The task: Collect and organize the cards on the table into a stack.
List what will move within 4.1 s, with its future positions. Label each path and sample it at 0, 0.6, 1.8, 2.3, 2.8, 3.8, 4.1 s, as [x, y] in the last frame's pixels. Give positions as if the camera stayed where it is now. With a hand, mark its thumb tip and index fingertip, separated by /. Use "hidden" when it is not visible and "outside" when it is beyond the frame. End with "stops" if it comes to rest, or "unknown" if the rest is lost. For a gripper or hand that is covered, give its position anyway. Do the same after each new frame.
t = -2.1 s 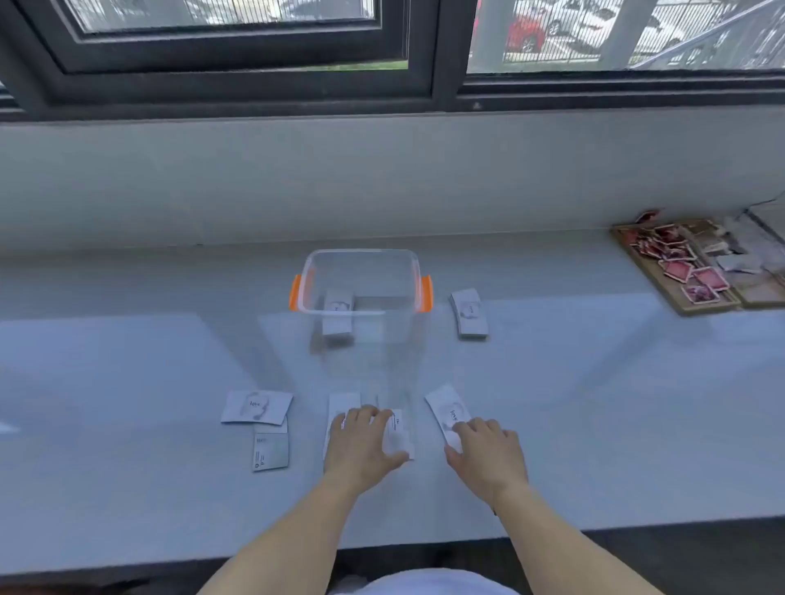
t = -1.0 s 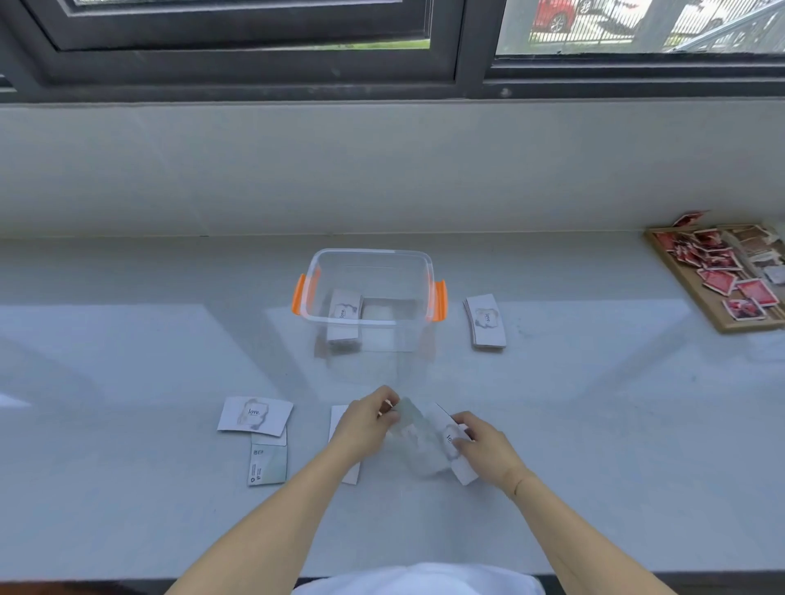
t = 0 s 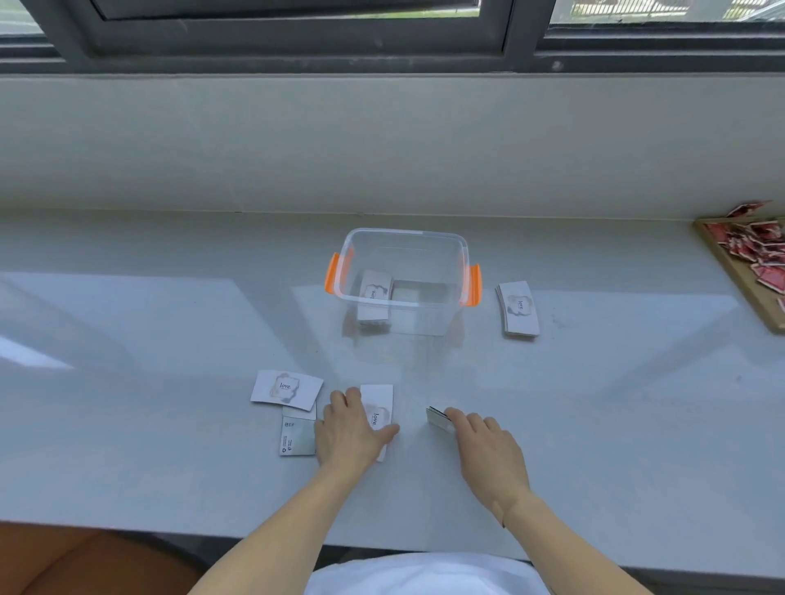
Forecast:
white card with cloud design: [286, 389] [286, 389] [286, 389] [309, 383] [290, 387] [414, 412] hidden
left hand: [394, 426]/[357, 403] [359, 404]/[381, 382] [408, 438]/[439, 427] [310, 390]/[318, 362] [277, 395]/[275, 366] [403, 413]/[421, 415] [407, 434]/[439, 424]
right hand: [484, 448]/[450, 410] [473, 439]/[450, 409] [455, 452]/[452, 437] [452, 440]/[443, 424] [450, 441]/[441, 421] [449, 453]/[449, 395] [454, 448]/[447, 408]

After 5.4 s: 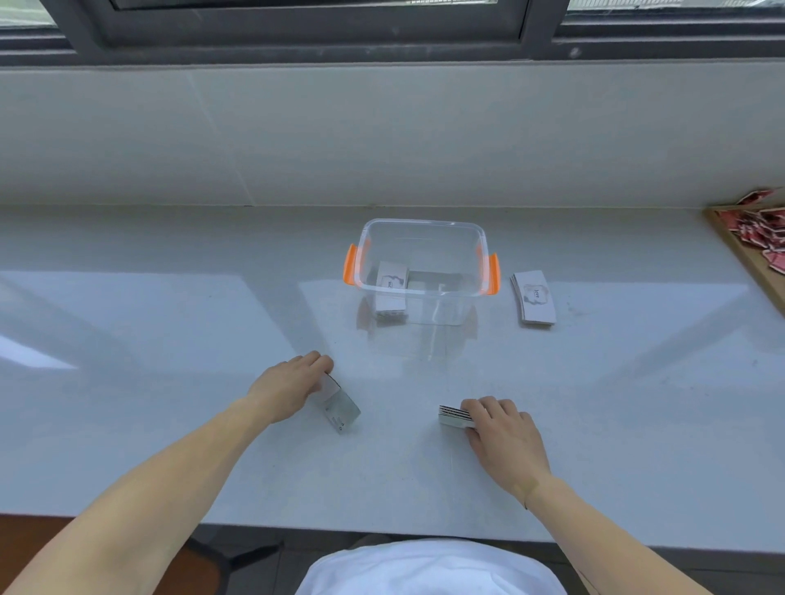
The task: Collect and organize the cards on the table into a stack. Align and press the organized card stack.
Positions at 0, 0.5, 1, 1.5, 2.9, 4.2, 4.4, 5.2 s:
stack of white cards: [457, 417] [457, 416] [458, 418] [454, 399] [455, 412] [546, 300] [539, 292] [535, 285]
green and white card: [335, 402] [431, 403] hidden hidden hidden hidden hidden hidden
small pile of white cloud-design cards: [534, 298] [534, 298] [534, 298] [534, 298] [534, 298] [534, 298] [534, 298] [519, 279]
left hand: [314, 378]/[325, 373] [410, 396]/[421, 393] [441, 427]/[463, 406] [437, 399]/[449, 386] [424, 421]/[419, 377] [532, 300]/[524, 299] [527, 293]/[517, 293] [530, 293]/[525, 302]
right hand: [473, 426]/[466, 408] [468, 444]/[470, 386] [476, 433]/[472, 408] [448, 412]/[448, 402] [444, 417]/[448, 409] [557, 302]/[552, 292] [553, 293]/[545, 286] [534, 297]/[551, 293]

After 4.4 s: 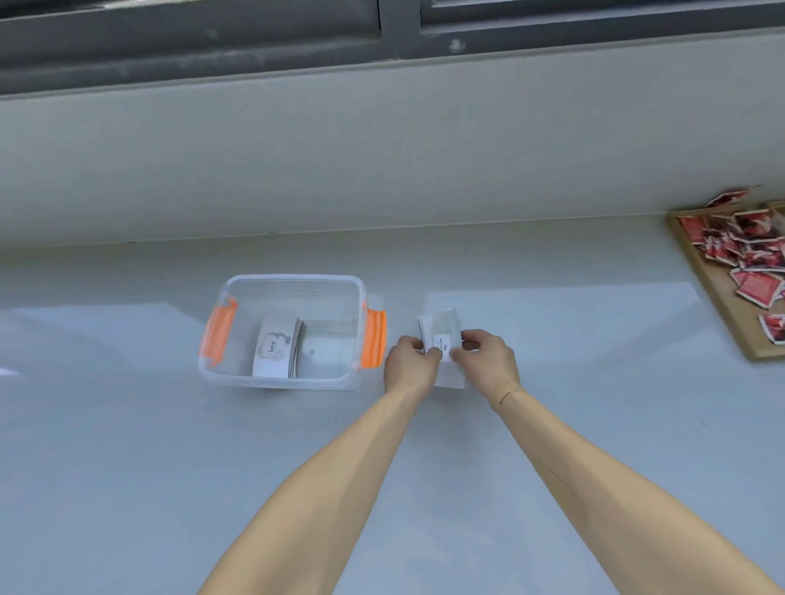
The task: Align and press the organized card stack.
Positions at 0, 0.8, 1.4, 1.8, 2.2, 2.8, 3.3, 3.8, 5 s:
stack of white cards: [445, 347] [444, 334] [446, 394] [392, 462] [286, 523] [269, 516] [266, 508] [268, 510] [307, 519]
left hand: [430, 350]/[423, 347] [436, 347]/[434, 356] [436, 407]/[443, 400] [373, 495]/[369, 436] [277, 542]/[282, 501] [258, 532]/[258, 498] [192, 549]/[179, 476] [215, 555]/[209, 481] [274, 551]/[281, 488]
right hand: [458, 351]/[453, 340] [440, 352]/[468, 340] [438, 409]/[453, 385] [398, 504]/[397, 467] [314, 537]/[291, 505] [283, 539]/[279, 511] [281, 540]/[281, 504] [288, 542]/[286, 512] [366, 561]/[395, 490]

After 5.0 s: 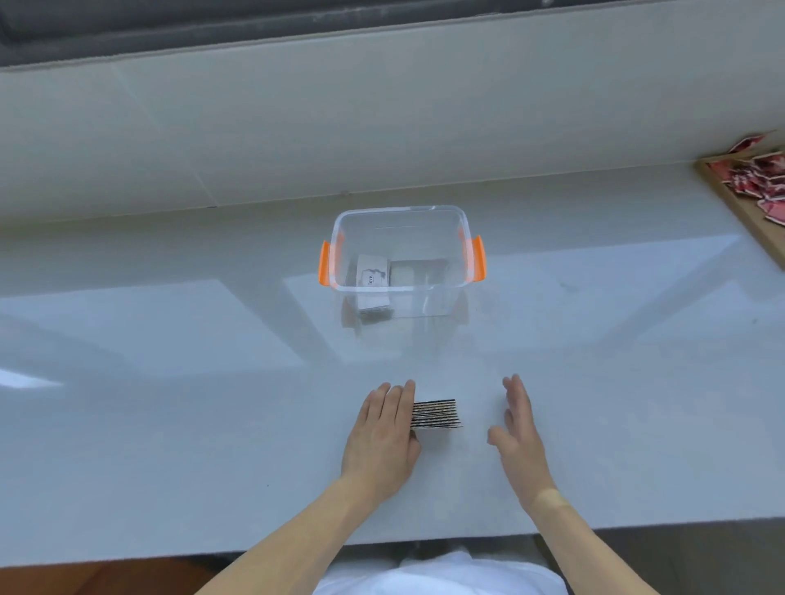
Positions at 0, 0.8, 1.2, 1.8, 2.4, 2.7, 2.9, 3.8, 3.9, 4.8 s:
stack of white cards: [432, 413] [426, 411] [418, 410] [400, 396] [412, 398] [410, 398] [418, 401] [416, 402] [416, 403] [403, 407]
left hand: [406, 442]/[404, 391] [406, 432]/[400, 381] [410, 435]/[402, 389] [394, 415]/[387, 375] [396, 411]/[403, 377] [403, 411]/[396, 346] [414, 445]/[401, 375] [404, 446]/[406, 382] [403, 446]/[405, 383] [393, 452]/[382, 381]
right hand: [493, 441]/[509, 381] [433, 445]/[447, 382] [421, 426]/[413, 380] [406, 418]/[411, 403] [400, 412]/[406, 393] [399, 412]/[405, 392] [399, 413]/[402, 388] [400, 418]/[407, 391] [403, 419]/[409, 394] [424, 428]/[427, 407]

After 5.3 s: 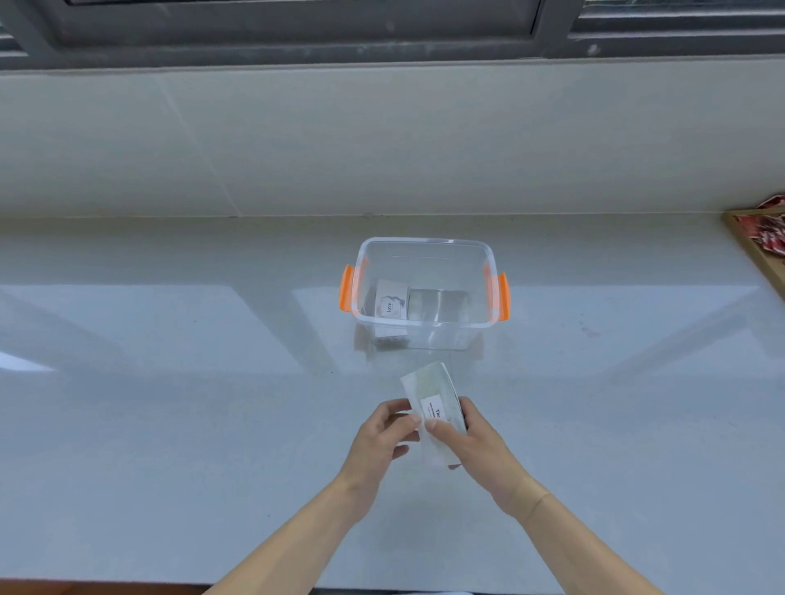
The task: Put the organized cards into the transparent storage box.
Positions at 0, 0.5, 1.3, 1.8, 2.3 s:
stack of white cards: [434, 406] [449, 340] [445, 300] [454, 307] [452, 308]
left hand: [418, 419]/[419, 409] [437, 344]/[435, 337] [444, 297]/[441, 304] [452, 310]/[451, 308] [444, 307]/[438, 306]
right hand: [428, 419]/[432, 406] [455, 340]/[457, 321] [470, 283]/[479, 247] [473, 286]/[481, 243] [474, 289]/[482, 243]

